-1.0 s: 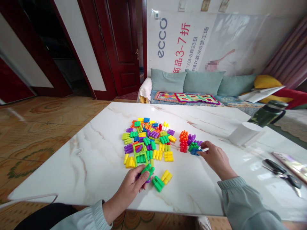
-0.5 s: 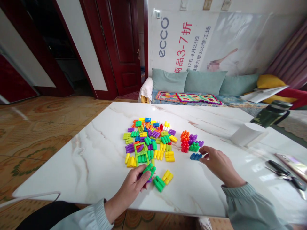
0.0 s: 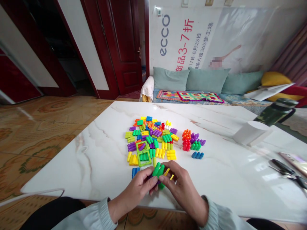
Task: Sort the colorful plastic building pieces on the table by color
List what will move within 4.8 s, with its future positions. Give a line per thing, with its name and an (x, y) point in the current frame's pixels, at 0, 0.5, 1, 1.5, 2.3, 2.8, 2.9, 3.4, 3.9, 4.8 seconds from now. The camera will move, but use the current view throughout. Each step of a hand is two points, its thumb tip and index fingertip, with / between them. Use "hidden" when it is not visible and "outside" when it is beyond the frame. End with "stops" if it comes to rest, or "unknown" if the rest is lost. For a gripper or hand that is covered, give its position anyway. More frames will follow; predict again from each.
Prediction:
green three-peg piece: (158, 171) (161, 176) (197, 145) stops
purple three-peg piece: (155, 186) (151, 185) (149, 178) (151, 172) (158, 177) (204, 138) (209, 138) (203, 143) stops
left hand: (159, 176)/(161, 180) (163, 185)/(163, 188) (158, 176)/(160, 176) (154, 177)/(158, 166) (163, 184)/(165, 172) (161, 183)/(163, 171) (161, 183)/(163, 172) (160, 183)/(162, 178) (151, 170)/(154, 168) (142, 151)/(142, 146)
right hand: (159, 177)/(158, 172) (164, 175)/(162, 172) (204, 147)/(201, 145) (202, 145)/(200, 145) (159, 181)/(159, 179) (203, 142)/(202, 138) (211, 139)/(209, 137) (207, 146)/(205, 143) (198, 145)/(200, 141) (162, 188)/(160, 177)

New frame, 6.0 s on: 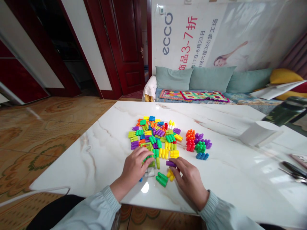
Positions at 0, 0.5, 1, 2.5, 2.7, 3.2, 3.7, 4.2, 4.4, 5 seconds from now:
orange three-peg piece: hidden hidden hidden (141, 137) (160, 153) (169, 179) (182, 163) (188, 154) (196, 128) (190, 129)
purple three-peg piece: (135, 145) (135, 145) (135, 145) (135, 141) (150, 156) (158, 171) (142, 157) (146, 160) stops
left hand: (153, 159)/(154, 157) (145, 153)/(147, 151) (144, 147)/(145, 148) (137, 144)/(138, 135) (151, 160)/(156, 147) (164, 176)/(164, 168) (146, 155)/(147, 152) (152, 159)/(152, 156) (152, 159)/(152, 157) (155, 160)/(153, 158)
right hand: (172, 167)/(168, 163) (173, 164)/(171, 158) (172, 168)/(168, 162) (174, 165)/(170, 161) (171, 167)/(170, 155) (162, 181)/(164, 178) (181, 160)/(183, 162) (191, 151)/(190, 151) (199, 128)/(198, 127) (192, 128)/(190, 127)

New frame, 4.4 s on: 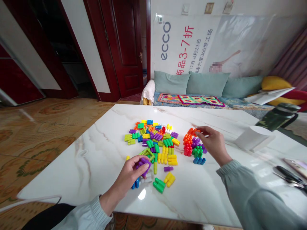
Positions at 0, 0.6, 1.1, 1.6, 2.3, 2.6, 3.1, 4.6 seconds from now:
orange three-peg piece: (193, 132) (187, 133) stops
purple three-peg piece: (143, 166) (144, 166) (145, 167) (153, 170) (203, 146) (211, 155) (208, 152) hidden
left hand: (149, 164)/(149, 161) (152, 165)/(151, 162) (152, 165)/(151, 161) (158, 178)/(159, 163) (155, 183)/(162, 170) (156, 183)/(163, 174) (158, 183)/(162, 180) (158, 182)/(161, 182)
right hand: (196, 133)/(195, 131) (189, 132)/(187, 131) (190, 128)/(188, 128) (157, 177)/(155, 171) (205, 151)/(204, 148) (216, 157)/(214, 155) (212, 155)/(209, 151) (205, 148)/(198, 146)

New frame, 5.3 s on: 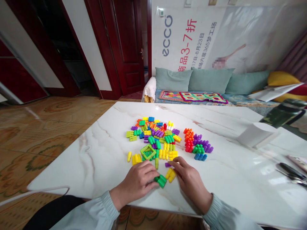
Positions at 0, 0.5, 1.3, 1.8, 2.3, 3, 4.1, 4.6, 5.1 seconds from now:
lime square frame piece: (148, 152) (148, 152) (148, 152) (150, 154) (147, 146) stops
yellow three-peg piece: (173, 155) (173, 155) (173, 155) (174, 155) (183, 161) (187, 160) (190, 153) stops
left hand: (159, 183)/(160, 177) (156, 175)/(157, 169) (148, 141)/(155, 140) (148, 161)/(154, 152) (144, 151)/(149, 149) (153, 164)/(158, 164) (153, 166)/(157, 166) (161, 186)/(163, 178) (161, 160)/(167, 155)
right hand: (176, 169)/(167, 165) (175, 165)/(172, 165) (175, 164)/(172, 166) (177, 158)/(173, 152) (182, 160)/(183, 161) (190, 164)/(193, 164) (185, 165)/(185, 162) (175, 179)/(168, 172) (174, 179)/(169, 176)

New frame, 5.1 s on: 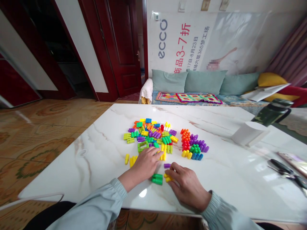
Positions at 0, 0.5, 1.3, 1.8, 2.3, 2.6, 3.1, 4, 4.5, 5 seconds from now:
yellow three-peg piece: (163, 156) (165, 154) (187, 161) (186, 160) (186, 158) (186, 157) hidden hidden hidden (186, 158)
lime multi-peg piece: (169, 149) (169, 149) (169, 149) (169, 149) (169, 149) (169, 149) (169, 149) (168, 152) (164, 154) (160, 168)
left hand: (158, 161)/(165, 156) (163, 159)/(167, 152) (162, 189)/(168, 184) (160, 190)/(167, 186) (160, 190)/(167, 186) (160, 189)/(167, 186) (160, 191)/(167, 187) (161, 191)/(167, 189) (157, 171)/(156, 168) (162, 173)/(158, 170)
right hand: (171, 179)/(166, 176) (173, 172)/(170, 162) (191, 162)/(190, 160) (187, 166)/(190, 170) (185, 167)/(184, 165) (185, 165)/(184, 164) (176, 159)/(171, 159) (169, 154)/(169, 151) (167, 154)/(165, 151) (166, 162)/(163, 172)

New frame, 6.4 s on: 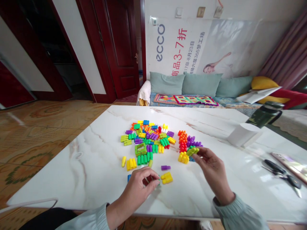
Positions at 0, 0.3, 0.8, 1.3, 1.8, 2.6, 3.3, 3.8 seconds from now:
lime multi-peg piece: (193, 151) (206, 151) (202, 154) stops
lime multi-peg piece: (158, 142) (158, 142) (158, 142) (158, 142) (158, 149) (157, 163) (157, 184) (157, 184)
left hand: (157, 181)/(158, 181) (157, 181)/(159, 182) (156, 181)/(158, 182) (153, 155)/(156, 153) (157, 145)/(160, 143) (154, 163)/(157, 160) (155, 189)/(156, 186) (155, 188)/(156, 185)
right hand: (194, 154)/(195, 150) (208, 151)/(209, 150) (204, 157)/(204, 154) (182, 167)/(178, 161) (171, 174)/(167, 170) (166, 180)/(165, 180) (159, 190)/(155, 185) (161, 190)/(155, 186)

